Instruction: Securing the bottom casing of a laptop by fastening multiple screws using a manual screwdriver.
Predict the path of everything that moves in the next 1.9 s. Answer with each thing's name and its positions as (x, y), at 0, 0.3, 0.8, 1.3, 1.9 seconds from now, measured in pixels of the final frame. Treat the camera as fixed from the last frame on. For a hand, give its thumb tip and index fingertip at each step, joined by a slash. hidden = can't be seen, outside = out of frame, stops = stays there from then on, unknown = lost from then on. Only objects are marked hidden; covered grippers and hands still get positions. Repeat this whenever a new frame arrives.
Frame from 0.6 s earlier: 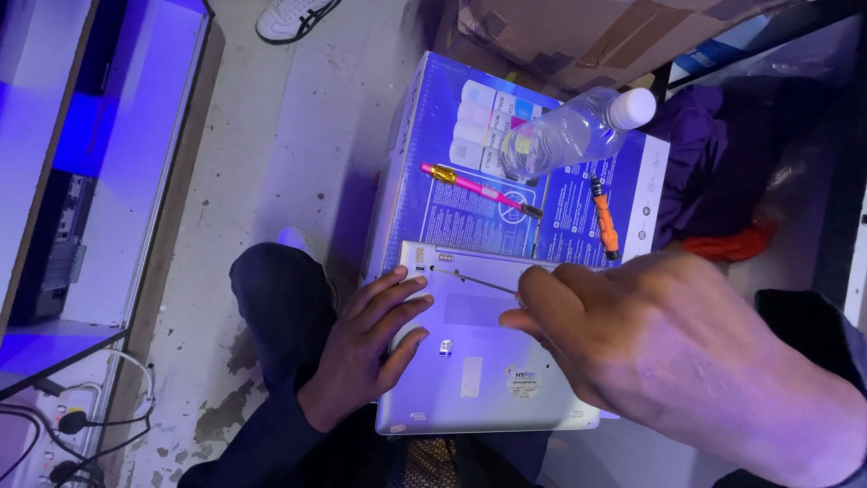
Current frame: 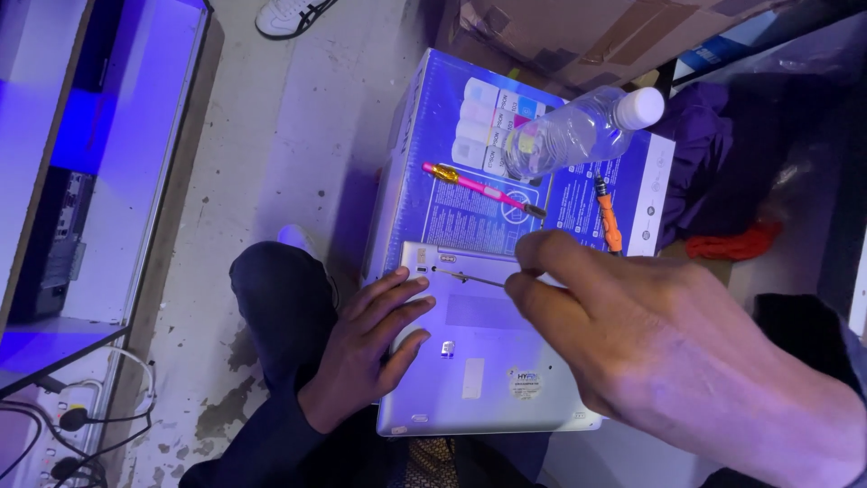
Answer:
right hand: (550, 312)/(527, 280) (535, 328)/(522, 297) (512, 323)/(537, 303) (516, 297)/(538, 285) (528, 334)/(531, 326)

